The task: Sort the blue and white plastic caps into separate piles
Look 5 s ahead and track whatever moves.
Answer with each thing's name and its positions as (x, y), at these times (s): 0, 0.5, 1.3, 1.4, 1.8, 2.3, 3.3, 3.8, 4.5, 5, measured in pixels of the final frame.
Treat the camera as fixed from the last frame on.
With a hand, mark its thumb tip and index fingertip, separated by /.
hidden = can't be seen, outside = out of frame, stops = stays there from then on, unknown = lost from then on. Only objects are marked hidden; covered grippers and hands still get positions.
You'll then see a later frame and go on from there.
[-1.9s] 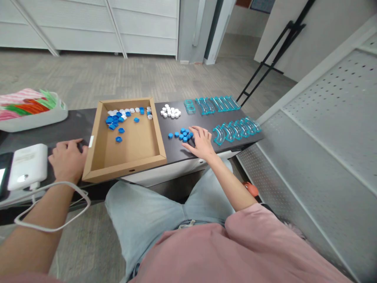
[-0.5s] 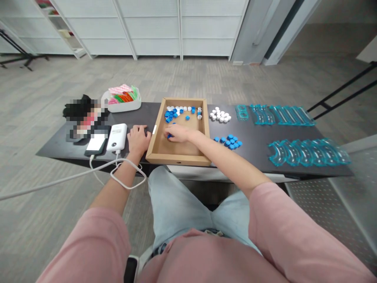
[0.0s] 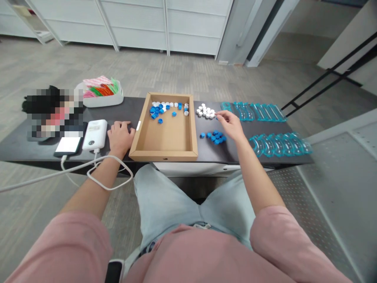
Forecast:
blue plastic cap: (217, 116) (210, 128) hidden hidden hidden hidden hidden hidden hidden hidden
blue plastic cap: (160, 121) (160, 121) (160, 121) (160, 122) (173, 127) (222, 138) hidden hidden hidden hidden
blue plastic cap: (174, 114) (174, 114) (174, 114) (174, 114) (174, 114) (174, 114) (174, 113) (187, 109) (216, 133) hidden
pile of blue plastic caps: (216, 138) (216, 138) (216, 138) (216, 138) (216, 138) (216, 138) (216, 138) (216, 138) (216, 138) (208, 138)
right hand: (217, 116)/(215, 116) (211, 127)/(212, 129) (164, 123)/(160, 117) (161, 125)/(157, 122) (173, 129)/(166, 127) (222, 135)/(222, 134) (173, 114)/(171, 110) (184, 112)/(182, 108) (221, 130)/(215, 128) (202, 136)/(198, 132)

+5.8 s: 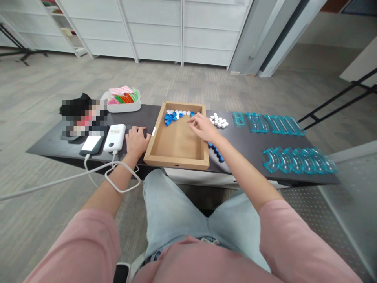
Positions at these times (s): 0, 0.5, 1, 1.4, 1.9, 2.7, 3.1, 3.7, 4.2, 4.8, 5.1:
blue plastic cap: hidden (169, 128) (203, 123) (237, 147) (234, 147) (231, 149) hidden hidden hidden hidden hidden
blue plastic cap: hidden (166, 134) (166, 134) (166, 134) (166, 134) (166, 134) (166, 134) (166, 134) (166, 134) (165, 141) (191, 126)
right hand: (191, 126)/(187, 124) (169, 131)/(166, 130) (201, 122)/(202, 122) (232, 146)/(237, 143) (231, 149)/(232, 144) (219, 163)/(223, 141) (215, 156)/(218, 138) (215, 146)/(214, 141) (194, 137)/(193, 134) (166, 142)/(164, 142) (190, 128)/(188, 124)

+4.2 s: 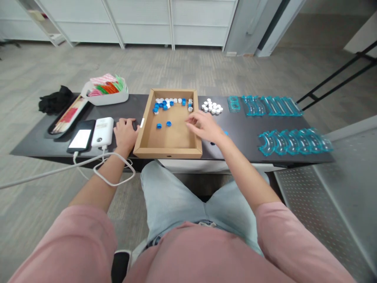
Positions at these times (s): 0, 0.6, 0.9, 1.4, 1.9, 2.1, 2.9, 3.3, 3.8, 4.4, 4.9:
blue plastic cap: (159, 126) (157, 132) (182, 113) (225, 129) hidden hidden hidden hidden hidden hidden hidden
blue plastic cap: (168, 123) (168, 123) (168, 123) (168, 123) (168, 123) (168, 123) (232, 131) (226, 141) (226, 141) hidden hidden
right hand: (186, 125)/(185, 122) (158, 133)/(156, 133) (181, 116)/(179, 112) (230, 125)/(229, 122) (222, 118)/(220, 119) (186, 121)/(184, 120) (231, 131)/(232, 130) (225, 146)/(227, 139) (229, 140)/(231, 140) (169, 111)/(164, 107) (171, 118)/(166, 114)

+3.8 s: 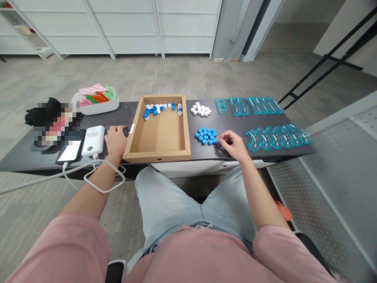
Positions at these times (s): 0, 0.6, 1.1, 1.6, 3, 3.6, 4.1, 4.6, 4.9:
blue plastic cap: hidden (156, 113) (160, 118) (170, 123) (179, 133) stops
white plastic cap: hidden hidden hidden hidden (179, 113) (179, 113) (179, 113) (175, 121) (176, 115)
right hand: (218, 140)/(219, 140) (160, 116)/(155, 113) (161, 123)/(157, 119) (169, 125)/(167, 123) (209, 125)/(208, 123) (211, 120)/(212, 122) (177, 117)/(176, 116) (175, 123)/(175, 120) (176, 116)/(175, 115)

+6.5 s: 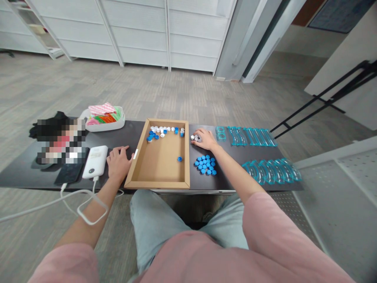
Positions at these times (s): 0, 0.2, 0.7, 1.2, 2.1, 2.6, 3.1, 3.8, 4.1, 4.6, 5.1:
blue plastic cap: (180, 159) (180, 159) (180, 158) (178, 151) (216, 168) hidden hidden hidden hidden hidden hidden
blue plastic cap: hidden hidden hidden hidden (165, 132) (165, 132) (165, 149) (219, 164) (217, 164) hidden hidden
right hand: (192, 142)/(192, 136) (197, 141)/(198, 133) (178, 161)/(178, 160) (176, 153)/(172, 155) (218, 162)/(219, 162) (169, 137)/(164, 132) (162, 152)/(158, 151) (221, 163)/(223, 163) (218, 161)/(219, 160) (162, 135)/(160, 135) (162, 140)/(161, 140)

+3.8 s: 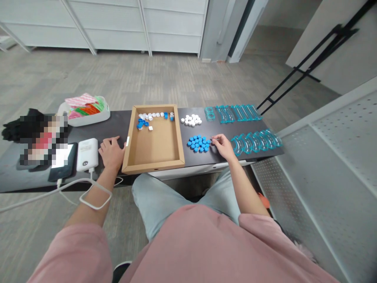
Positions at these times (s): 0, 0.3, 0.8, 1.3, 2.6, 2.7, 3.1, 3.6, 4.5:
white plastic cap: hidden hidden hidden (150, 122) (192, 118) hidden hidden hidden hidden
white plastic cap: (151, 128) (151, 128) (151, 128) (151, 128) (151, 128) (151, 128) (144, 138) (196, 127) (199, 124)
right hand: (212, 140)/(214, 140) (209, 137)/(210, 137) (152, 121)/(150, 121) (153, 126)/(151, 127) (189, 120)/(191, 119) (177, 121)/(176, 121) (147, 141)/(143, 142) (195, 130)/(196, 127) (202, 129)/(200, 129)

